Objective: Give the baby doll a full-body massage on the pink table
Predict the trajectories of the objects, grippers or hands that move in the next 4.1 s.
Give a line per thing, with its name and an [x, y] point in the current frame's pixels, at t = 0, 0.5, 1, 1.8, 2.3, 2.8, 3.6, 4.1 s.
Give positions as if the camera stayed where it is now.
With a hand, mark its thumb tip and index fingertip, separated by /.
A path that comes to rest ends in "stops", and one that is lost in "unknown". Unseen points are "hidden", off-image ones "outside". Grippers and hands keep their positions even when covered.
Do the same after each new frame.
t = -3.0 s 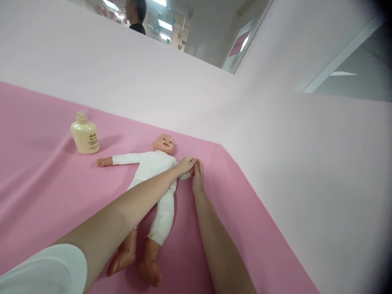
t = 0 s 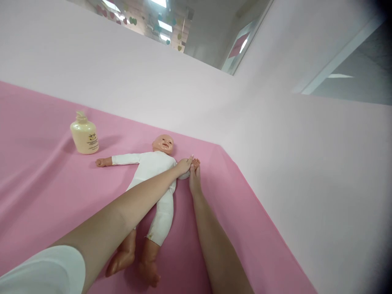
right hand: [193, 164]/[194, 158] [201, 165]/[194, 161] [201, 166]/[195, 161] [199, 167]/[197, 166] [200, 164]/[197, 166] [202, 164]/[197, 166] [197, 165]/[197, 167] [198, 164]/[197, 167]

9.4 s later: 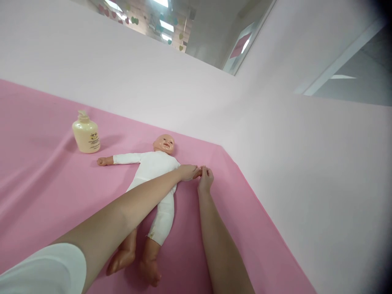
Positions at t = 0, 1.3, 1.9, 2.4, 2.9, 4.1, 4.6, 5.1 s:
left hand: [200, 171]/[197, 174] [201, 180]/[197, 176] [184, 159]/[185, 160] [139, 166]/[142, 166] [131, 160]/[132, 156] [135, 171]/[136, 169] stops
right hand: [204, 165]/[201, 168] [205, 167]/[202, 172] [211, 170]/[208, 176] [209, 169]/[205, 174] [205, 166]/[203, 165] [132, 169]/[125, 167] [133, 171]/[124, 169] [132, 173]/[121, 172]

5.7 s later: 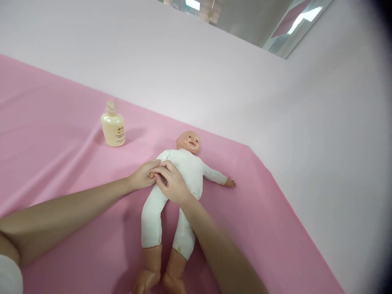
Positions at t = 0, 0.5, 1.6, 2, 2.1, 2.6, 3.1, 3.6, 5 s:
left hand: [160, 175]/[161, 174] [162, 175]/[161, 175] [156, 160]/[162, 170] unknown
right hand: [157, 175]/[149, 174] [155, 176]/[151, 174] [158, 174]/[153, 168] [159, 171]/[153, 171] [159, 171]/[154, 170] [162, 171]/[155, 171] [163, 179]/[149, 167] [162, 173]/[155, 161] [164, 171]/[157, 163]

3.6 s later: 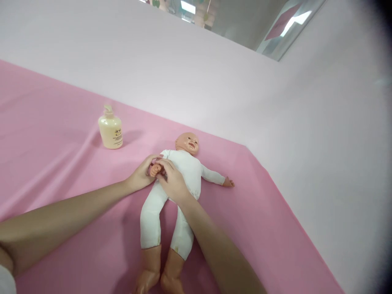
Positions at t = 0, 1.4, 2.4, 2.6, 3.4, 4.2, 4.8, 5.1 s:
left hand: [159, 173]/[162, 158] [162, 172]/[160, 171] stops
right hand: [160, 174]/[153, 163] [162, 173]/[155, 165] [158, 174]/[151, 169] [158, 174]/[151, 170] [157, 174]/[153, 172] stops

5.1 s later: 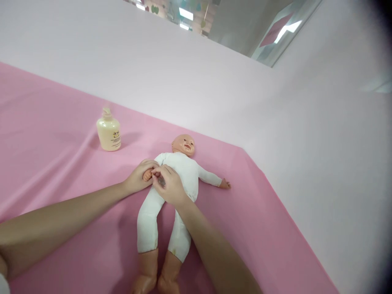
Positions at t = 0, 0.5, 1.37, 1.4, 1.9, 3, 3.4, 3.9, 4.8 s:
left hand: [158, 176]/[158, 175] [156, 175]/[160, 172] [155, 171]/[157, 178] [156, 171]/[157, 179] [155, 177]/[162, 181] [154, 179]/[160, 161] [158, 177]/[162, 164] [160, 175]/[163, 163] [157, 174]/[159, 170]
right hand: [155, 176]/[151, 175] [157, 175]/[152, 173] [158, 176]/[157, 162] [157, 176]/[156, 162] [157, 180]/[152, 165] [155, 177]/[152, 168] [154, 178]/[149, 169] [153, 178]/[145, 170] [160, 173]/[153, 172]

